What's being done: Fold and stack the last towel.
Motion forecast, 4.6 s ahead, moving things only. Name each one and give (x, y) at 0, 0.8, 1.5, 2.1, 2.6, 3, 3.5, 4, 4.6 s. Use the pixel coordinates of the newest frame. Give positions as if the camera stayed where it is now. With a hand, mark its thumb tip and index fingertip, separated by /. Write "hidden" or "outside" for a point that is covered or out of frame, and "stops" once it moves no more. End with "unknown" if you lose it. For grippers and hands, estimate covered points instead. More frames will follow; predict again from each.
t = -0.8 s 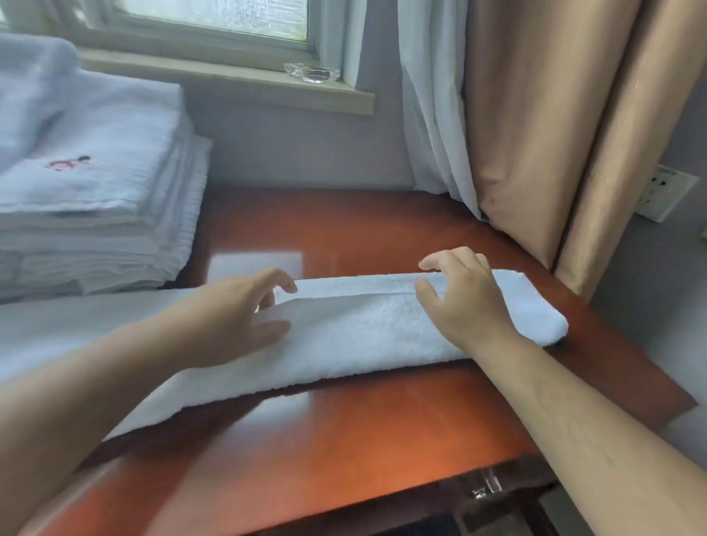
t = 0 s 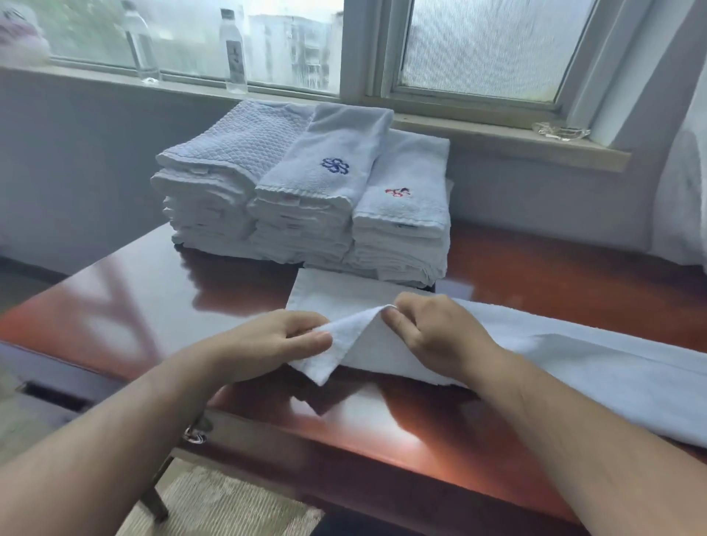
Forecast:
white towel with red flower emblem: (530, 351) (455, 350) (484, 344) (581, 348) (641, 387) (664, 393) (687, 410) (698, 416) (625, 401)
left hand: (334, 335)/(332, 342) (314, 278)/(297, 293) (319, 295)/(296, 292) (416, 252)/(411, 204) (612, 308)/(639, 297) (673, 373)/(660, 331) outside/(690, 357) (699, 407)/(684, 367) (558, 348)/(533, 338)
right hand: (384, 310)/(410, 331) (377, 295)/(404, 311) (375, 315)/(377, 322) (474, 249)/(431, 291) (663, 329)/(614, 348) outside outside outside (676, 392)/(692, 383)

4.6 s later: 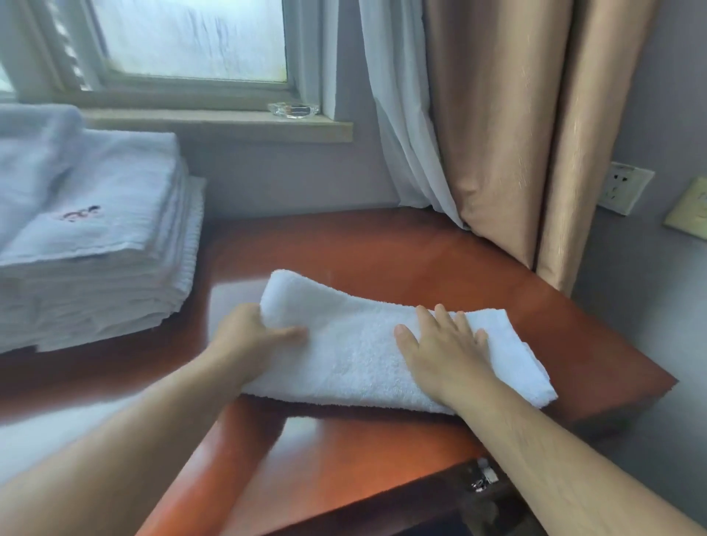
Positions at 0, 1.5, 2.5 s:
white towel with red flower emblem: (376, 348) (114, 189) (88, 187)
left hand: (306, 329)/(287, 326) (34, 185)/(52, 194) (64, 229)/(36, 195)
right hand: (400, 326)/(418, 308) (125, 116)/(134, 137) (109, 174)/(117, 190)

